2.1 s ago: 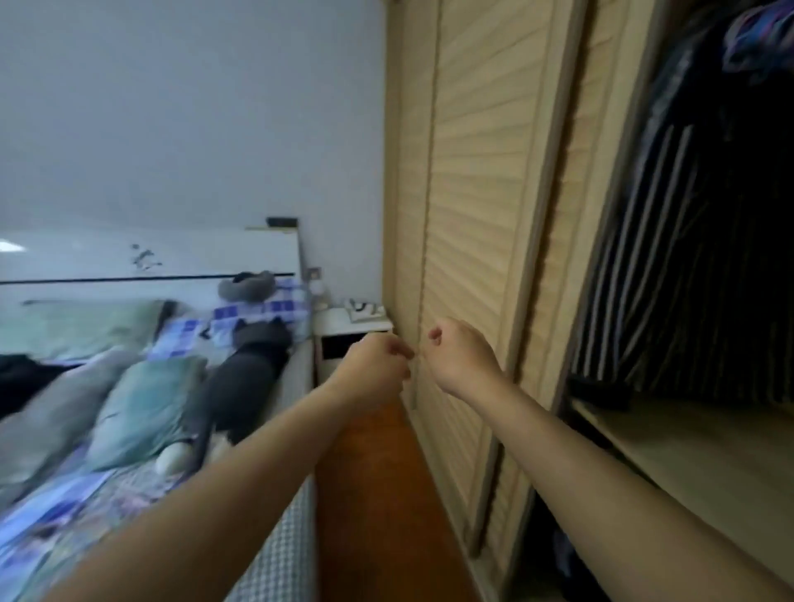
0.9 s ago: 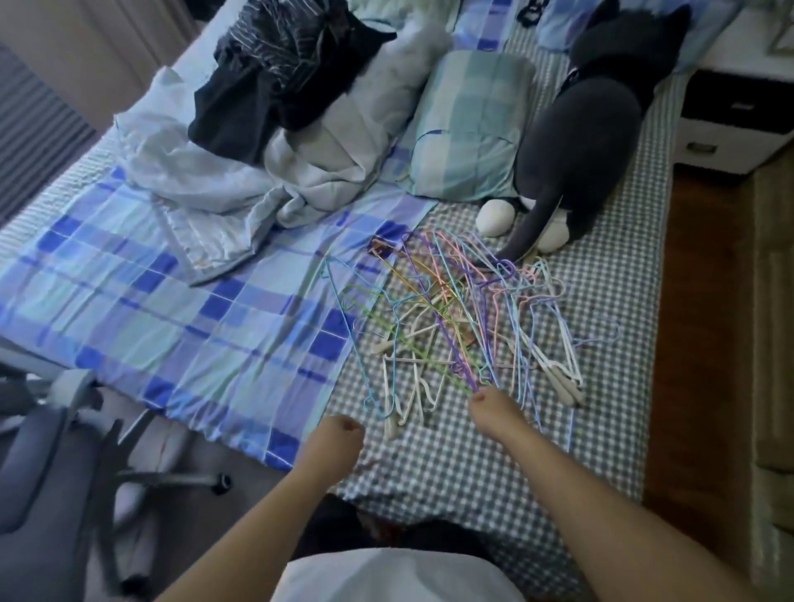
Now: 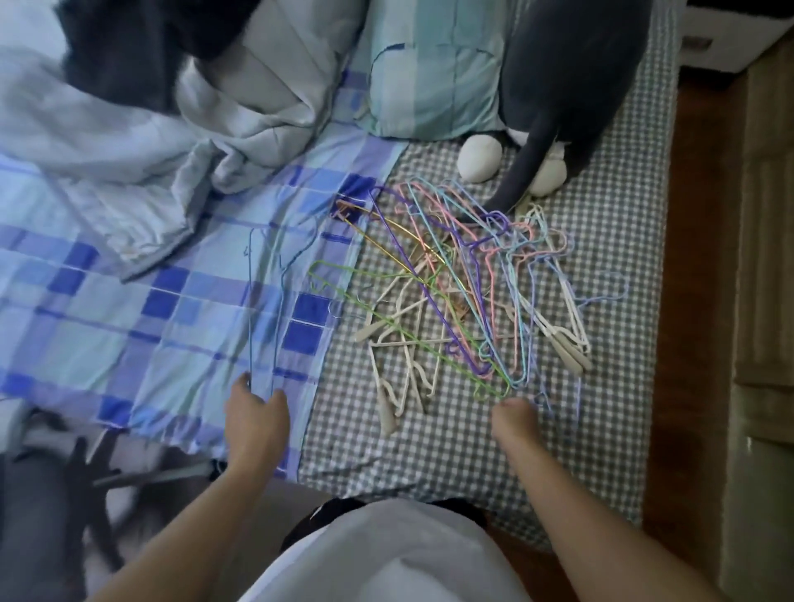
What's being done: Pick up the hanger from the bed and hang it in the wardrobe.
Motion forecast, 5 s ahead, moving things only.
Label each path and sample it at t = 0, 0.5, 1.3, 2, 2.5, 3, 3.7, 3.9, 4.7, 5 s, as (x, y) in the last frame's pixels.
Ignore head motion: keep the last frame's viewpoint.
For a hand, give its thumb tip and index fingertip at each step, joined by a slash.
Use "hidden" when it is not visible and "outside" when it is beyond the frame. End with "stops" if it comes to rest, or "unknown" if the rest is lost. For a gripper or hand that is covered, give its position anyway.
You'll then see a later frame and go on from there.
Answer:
bright blue hanger: (269, 304) (270, 378) (213, 331) (338, 256) outside hidden hidden hidden hidden hidden
green hanger: (403, 320) (388, 321) (387, 243) (573, 262) outside hidden hidden hidden hidden hidden
left hand: (273, 392)/(243, 376) (293, 451)/(296, 455) (238, 422)/(213, 408) (329, 287)/(371, 312) outside unknown
right hand: (501, 413)/(495, 411) (433, 421)/(419, 397) (431, 371)/(422, 338) (568, 363)/(523, 358) outside unknown

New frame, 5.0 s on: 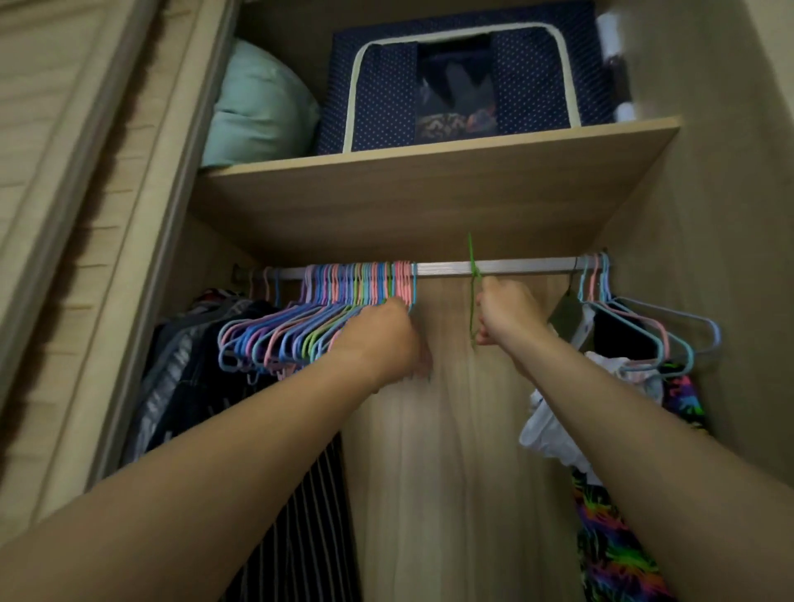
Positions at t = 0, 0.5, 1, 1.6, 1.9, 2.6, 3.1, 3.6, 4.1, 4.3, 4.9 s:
green hanger: (474, 304) (407, 324) (399, 327) (413, 312) stops
left hand: (405, 332)/(396, 323) (306, 347)/(297, 355) (236, 358)/(232, 373) outside unknown
right hand: (487, 277)/(470, 301) (403, 337)/(393, 348) (394, 323)/(401, 351) (283, 550)/(307, 523) unknown

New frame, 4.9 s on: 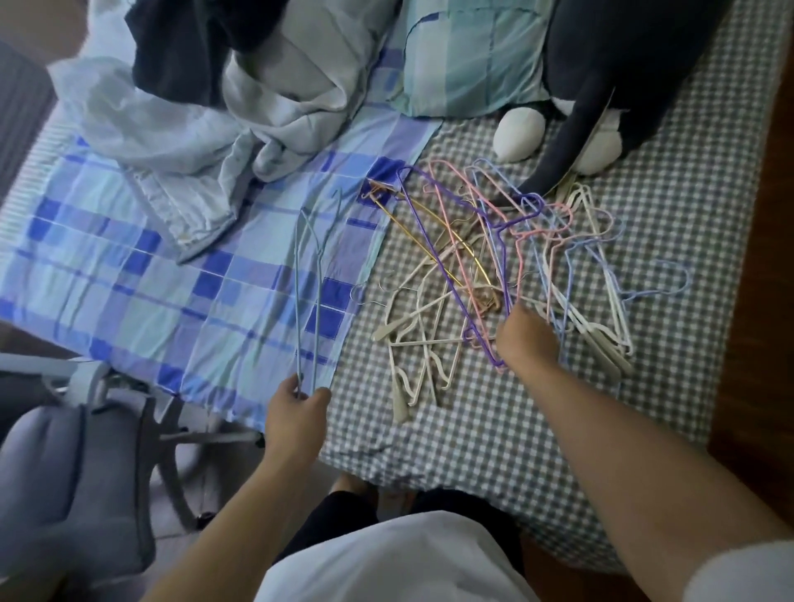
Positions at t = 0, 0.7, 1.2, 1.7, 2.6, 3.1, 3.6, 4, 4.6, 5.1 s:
pale turquoise hanger: (309, 295) (371, 229) outside hidden hidden hidden hidden hidden hidden hidden
purple hanger: (465, 258) (649, 295) outside hidden hidden hidden hidden hidden hidden hidden
left hand: (321, 390)/(322, 380) (351, 333)/(361, 314) outside unknown
right hand: (513, 320)/(519, 314) (640, 369)/(629, 374) outside unknown

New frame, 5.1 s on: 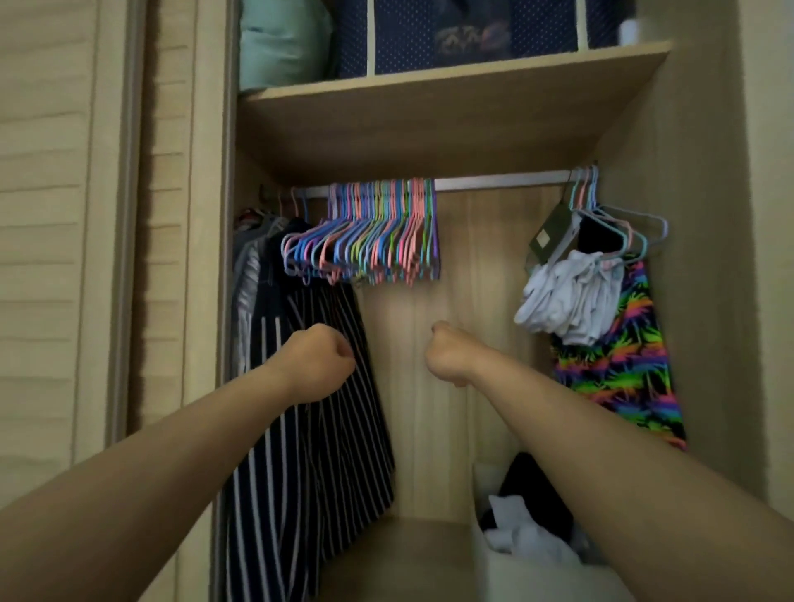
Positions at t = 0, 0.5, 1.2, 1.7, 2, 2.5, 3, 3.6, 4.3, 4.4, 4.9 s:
left hand: (349, 355)/(350, 362) outside unknown
right hand: (438, 353)/(439, 340) outside/(238, 588) unknown

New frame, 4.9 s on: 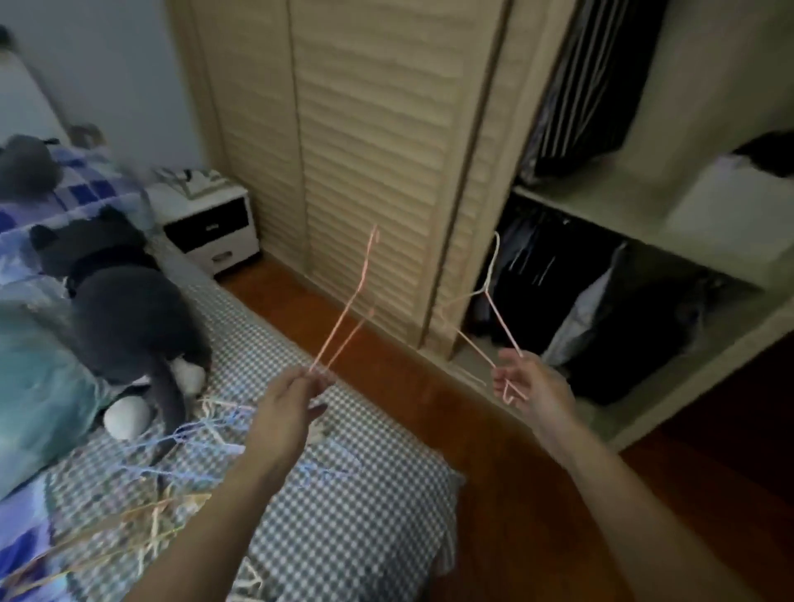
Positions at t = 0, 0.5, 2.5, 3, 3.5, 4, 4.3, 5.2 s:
pink hanger: (347, 323) (784, 70) outside outside outside outside hidden hidden
pale pink hanger: (484, 329) outside outside outside outside outside hidden hidden
left hand: (312, 379)/(335, 386) (793, 50)/outside outside outside outside outside (620, 98)/(606, 116) outside
right hand: (505, 369)/(495, 360) outside outside outside outside outside (655, 71)/(634, 82) (357, 521)/(355, 528)

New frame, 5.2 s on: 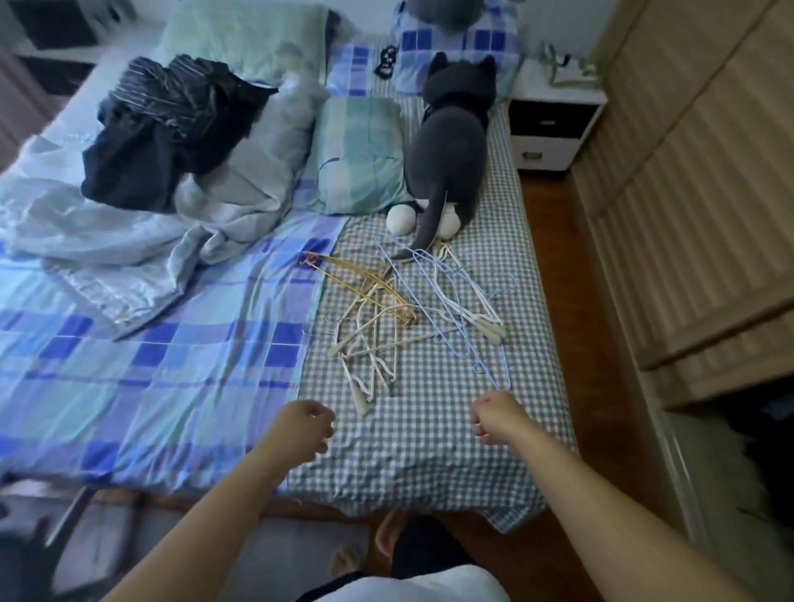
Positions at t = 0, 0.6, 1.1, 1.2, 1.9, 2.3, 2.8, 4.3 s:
periwinkle blue hanger: (437, 304) (434, 273) (438, 249) (407, 242) (367, 268) (383, 266) (382, 235) hidden
periwinkle blue hanger: (469, 313) (469, 313) (469, 313) (469, 313) (469, 308) (480, 301) (461, 287) hidden
left hand: (325, 420)/(328, 431) (341, 379)/(345, 386) (425, 308)/(401, 315) (423, 304)/(399, 313) (366, 336)/(359, 331) (377, 334)/(374, 327) (372, 298)/(362, 289) unknown
right hand: (478, 411)/(473, 414) (457, 350)/(455, 351) (422, 333)/(417, 333) (405, 342)/(399, 338) (508, 365)/(510, 366) (532, 341)/(525, 348) (487, 321)/(474, 325) unknown

